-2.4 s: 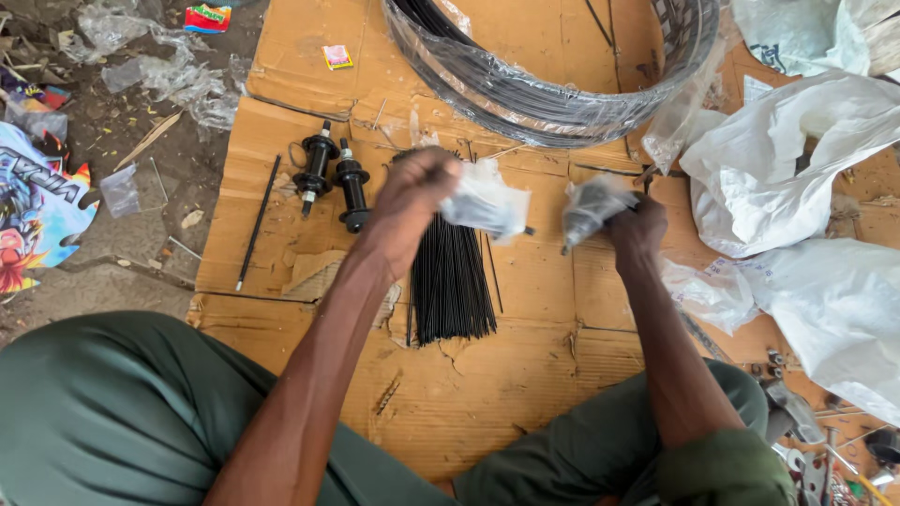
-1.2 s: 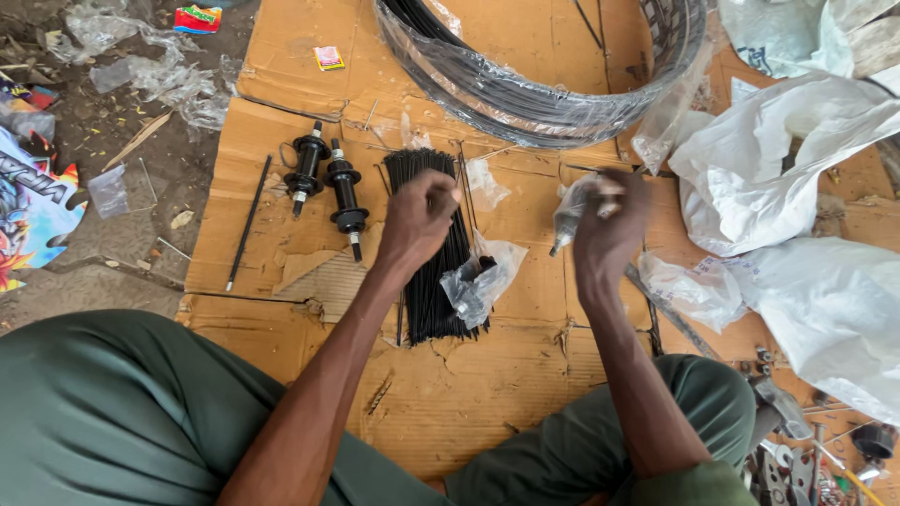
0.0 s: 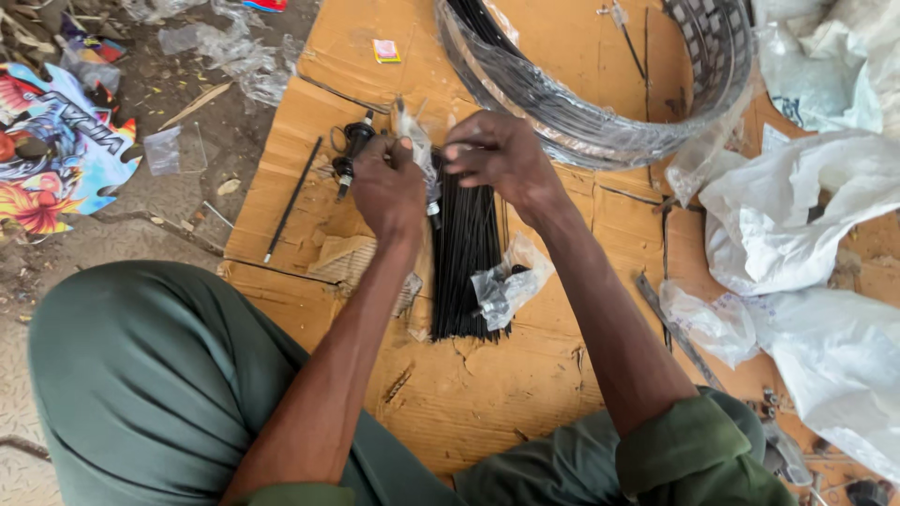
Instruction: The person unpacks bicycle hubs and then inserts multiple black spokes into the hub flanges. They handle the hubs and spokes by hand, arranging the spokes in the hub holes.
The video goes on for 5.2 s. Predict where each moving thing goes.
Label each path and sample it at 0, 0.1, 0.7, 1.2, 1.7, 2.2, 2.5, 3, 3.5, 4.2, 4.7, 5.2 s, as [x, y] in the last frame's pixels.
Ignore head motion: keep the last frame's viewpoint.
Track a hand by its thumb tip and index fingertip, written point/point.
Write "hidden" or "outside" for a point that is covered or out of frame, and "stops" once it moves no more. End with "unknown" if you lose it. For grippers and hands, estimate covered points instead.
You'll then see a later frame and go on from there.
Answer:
black bicycle hub: [503, 288] [503, 288] [503, 288] [503, 288] [503, 288] [508, 262] [505, 228] [386, 110] [406, 126] [398, 131] [431, 129] [450, 147]
black bicycle hub: [423, 176] [413, 177] [431, 161] [448, 164] [381, 135] [372, 169] stops
clear plastic hub bag with purple print: [416, 148] [411, 151] [427, 145] [635, 35] [693, 251] [693, 251] [693, 251] [693, 251] [693, 251] hidden hidden hidden
clear plastic hub bag: [510, 282] [510, 282] [510, 282] [510, 282] [510, 282] [520, 258] [528, 225] [696, 239] [681, 223] hidden hidden hidden
large white plastic bag: [790, 211] [790, 211] [790, 211] [790, 211] [790, 211] [790, 211] [790, 211] [790, 211] [790, 211] [808, 235] [821, 240] [821, 240]
left hand: [407, 150]/[413, 163] [399, 143]/[407, 161] [362, 106]/[432, 112] [449, 124]/[434, 178] [391, 171]/[371, 115] [516, 263]/[512, 247] [505, 251]/[514, 218] [398, 98]/[394, 111] [419, 120]/[411, 149] [412, 121]/[404, 138] [447, 123]/[444, 133] [465, 151]/[459, 139]
right hand: [461, 156]/[455, 146] [461, 149]/[460, 134] [437, 111]/[445, 119] [689, 33]/[681, 48] [588, 243]/[584, 245] [555, 224]/[555, 227] [572, 193]/[571, 202] [733, 233]/[768, 224] [525, 199]/[535, 181] [719, 259]/[719, 267] [606, 205]/[611, 199] [498, 213]/[501, 209]

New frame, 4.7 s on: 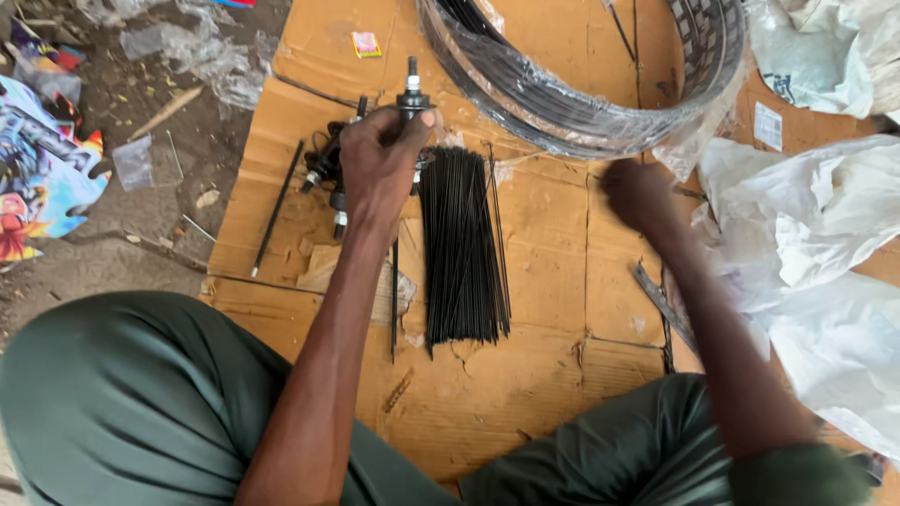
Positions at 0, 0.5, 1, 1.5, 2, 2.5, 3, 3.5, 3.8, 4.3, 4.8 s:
black bicycle hub: [413, 129] [435, 146] [483, 156] [496, 145] [508, 144] [521, 145] [525, 148] [527, 155] [535, 174] [548, 154] [545, 147]
bunch of black spokes: hidden [495, 240] [599, 207] [581, 232] [590, 240] [806, 136] [775, 119] [779, 117] [715, 103] [827, 108] [797, 107]
left hand: [429, 119]/[426, 130] [449, 147]/[442, 135] [486, 166]/[488, 142] [492, 154]/[490, 119] [505, 154]/[508, 118] [517, 152]/[525, 121] [522, 152]/[525, 124] [522, 158]/[530, 129] [525, 177]/[540, 152] [545, 176]/[542, 128] [536, 165]/[536, 122]
right hand: [596, 189]/[600, 182] [488, 206]/[491, 201] [585, 207]/[597, 183] [589, 186]/[599, 189] [574, 223]/[584, 203] [752, 136]/[781, 98] [860, 76]/[821, 71] [834, 84]/[833, 68] [715, 134]/[720, 102] [885, 58]/[842, 48] [851, 60]/outside

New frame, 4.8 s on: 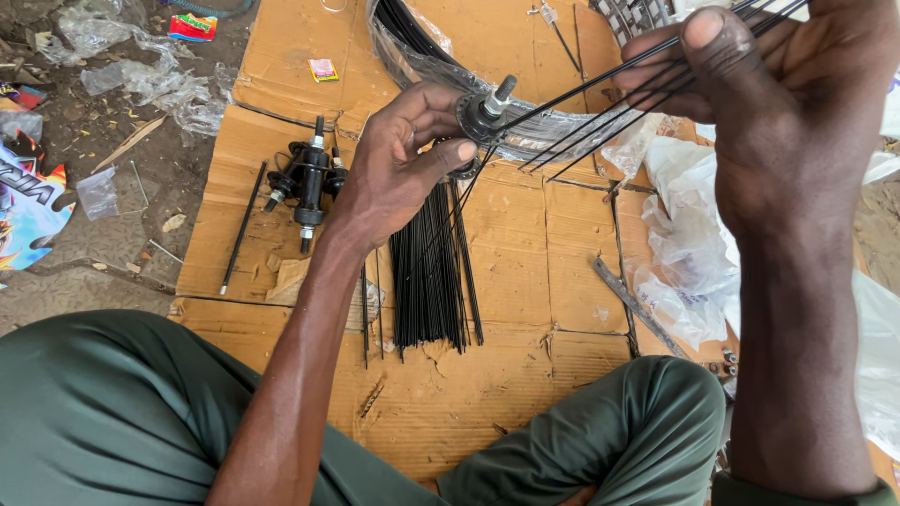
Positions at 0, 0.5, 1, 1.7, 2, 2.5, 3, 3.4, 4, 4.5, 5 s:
black bicycle hub: [472, 132] [474, 136] [478, 140] [476, 136] [480, 139] [481, 137] [475, 131] [478, 131] [474, 119] [479, 100] outside
bunch of black spokes: [675, 77] [658, 76] [659, 67] [684, 64] [657, 72] [632, 91] [624, 58] [603, 118] [620, 77] [467, 170] [486, 118]
left hand: [475, 155]/[471, 115] [470, 161]/[474, 116] [471, 166]/[474, 114] [471, 161]/[474, 118] [475, 161]/[475, 118] [478, 164]/[478, 121] [475, 158]/[466, 109] [477, 157]/[470, 109] [478, 150]/[465, 106] [480, 130]/[472, 76] [510, 25]/outside
right hand: [707, 32]/outside [683, 29]/outside [674, 12]/outside [674, 21]/[664, 27] outside [618, 90]/[613, 84] [682, 0]/[661, 4] [594, 55]/[589, 38] [603, 63]/[634, 57] [491, 217]/[499, 195] [473, 227]/[476, 217]

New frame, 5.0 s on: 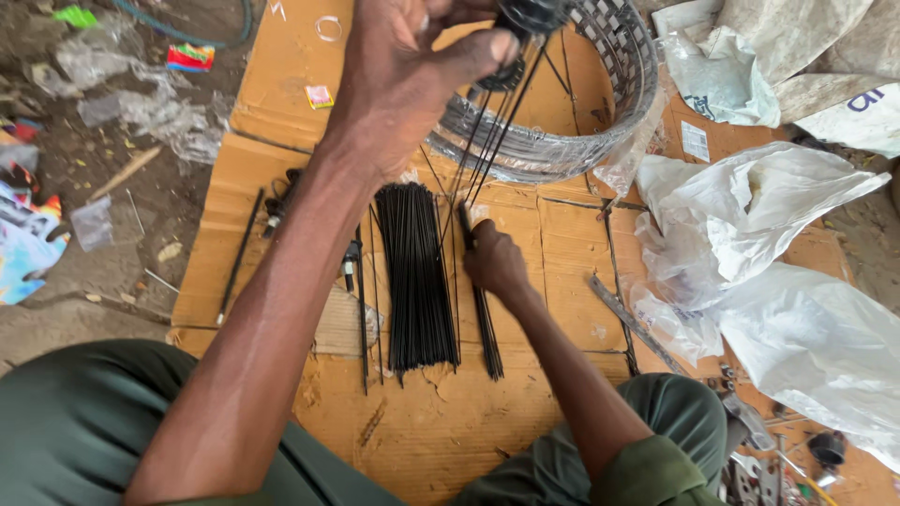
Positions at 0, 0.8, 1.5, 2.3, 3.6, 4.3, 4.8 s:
black bicycle hub: [517, 34] [495, 100] [489, 110] [493, 97] [499, 113] [501, 109] [510, 121]
bunch of black spokes: [482, 148] [479, 187] [472, 184] [474, 166] [477, 186] hidden hidden
bunch of black spokes: [481, 295] [548, 263] [561, 279] [725, 170] [687, 91] [741, 84] [723, 85]
left hand: [504, 60]/[500, 6] [486, 124]/[494, 70] [479, 133]/[493, 82] [487, 118]/[489, 73] [491, 128]/[503, 79] [489, 120]/[506, 76] [502, 133]/[521, 92]
right hand: [467, 247]/[471, 237] [551, 254]/[542, 241] [563, 261]/[567, 249] [654, 181]/[671, 135] [654, 104]/[660, 94] [747, 65]/[814, 10] [697, 67]/[730, 5]

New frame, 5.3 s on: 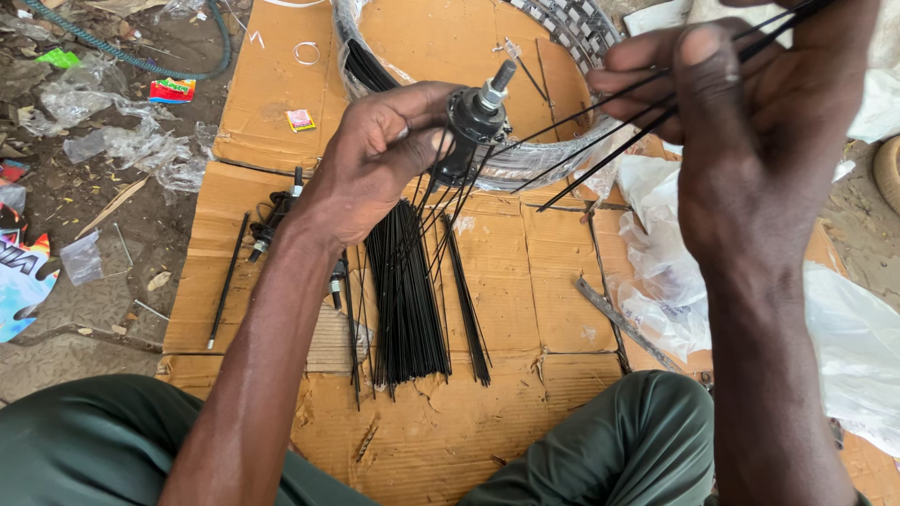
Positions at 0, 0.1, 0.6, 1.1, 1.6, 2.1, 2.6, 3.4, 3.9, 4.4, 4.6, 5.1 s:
black bicycle hub: [468, 134] [470, 137] [477, 136] [499, 147] [511, 147] [506, 162] [461, 79] [445, 110] [468, 120] [421, 119] [436, 105] [412, 136]
bunch of black spokes: [682, 91] [671, 100] [612, 96] [474, 207] [477, 229] [469, 235] [462, 229] [449, 223] [454, 211] [458, 204] [491, 186] [437, 219]
left hand: [458, 147]/[479, 101] [461, 150]/[481, 105] [466, 149]/[483, 104] [475, 162]/[512, 117] [483, 157]/[517, 113] [487, 173]/[517, 132] [456, 100]/[459, 51] [435, 123]/[444, 85] [463, 144]/[465, 105] [404, 117]/[430, 99] [422, 131]/[426, 116] [413, 164]/[437, 114]
right hand: [708, 61]/outside [706, 68]/[741, 8] [593, 134]/[587, 123] [472, 256]/[467, 249] [518, 179]/[416, 196] [504, 188]/[406, 213] [470, 289]/[422, 252] [448, 290]/[416, 245] [429, 246]/[434, 190] [473, 258]/[461, 242] [493, 245]/[504, 211] [465, 261]/[470, 261]

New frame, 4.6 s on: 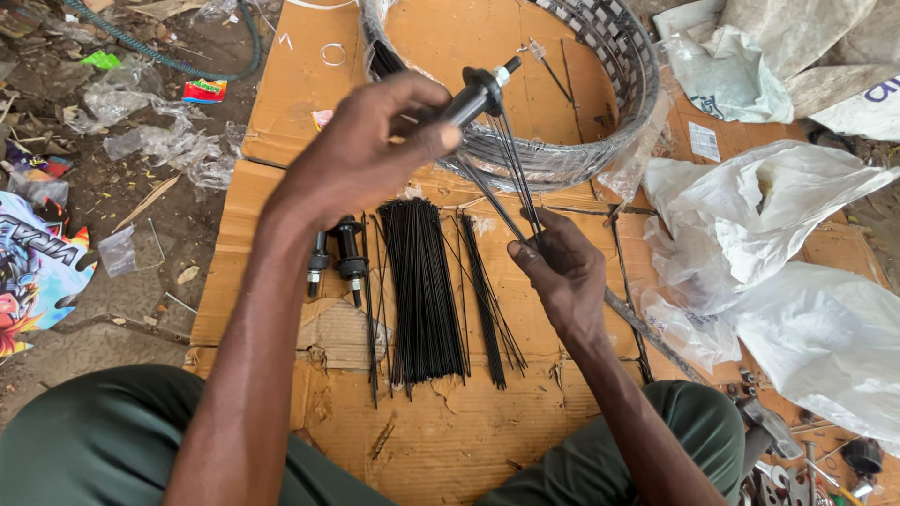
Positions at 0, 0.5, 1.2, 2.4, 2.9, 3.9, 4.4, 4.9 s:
black bicycle hub: [461, 108] [436, 139] [448, 131] [468, 157] [476, 165] [453, 156] [442, 128] [461, 146]
bunch of black spokes: [513, 190] [459, 222] [473, 245] [476, 300] [474, 329] [503, 261] [500, 224] [524, 231]
bunch of black spokes: [485, 304] [485, 304] [530, 270] [749, 112] [727, 98] [686, 151] [642, 247] [760, 111]
left hand: [446, 134]/[450, 119] [436, 167]/[462, 118] [449, 168]/[476, 119] [461, 177]/[482, 141] [472, 183]/[494, 141] [456, 185]/[470, 146] [448, 157]/[443, 120] [454, 166]/[464, 127]
right hand: [514, 249]/[525, 215] [484, 264]/[489, 264] [527, 254]/[522, 251] [774, 80]/[718, 92] [747, 71]/[796, 14] [626, 166]/[635, 141] [610, 251]/[613, 231] [754, 90]/[775, 56]

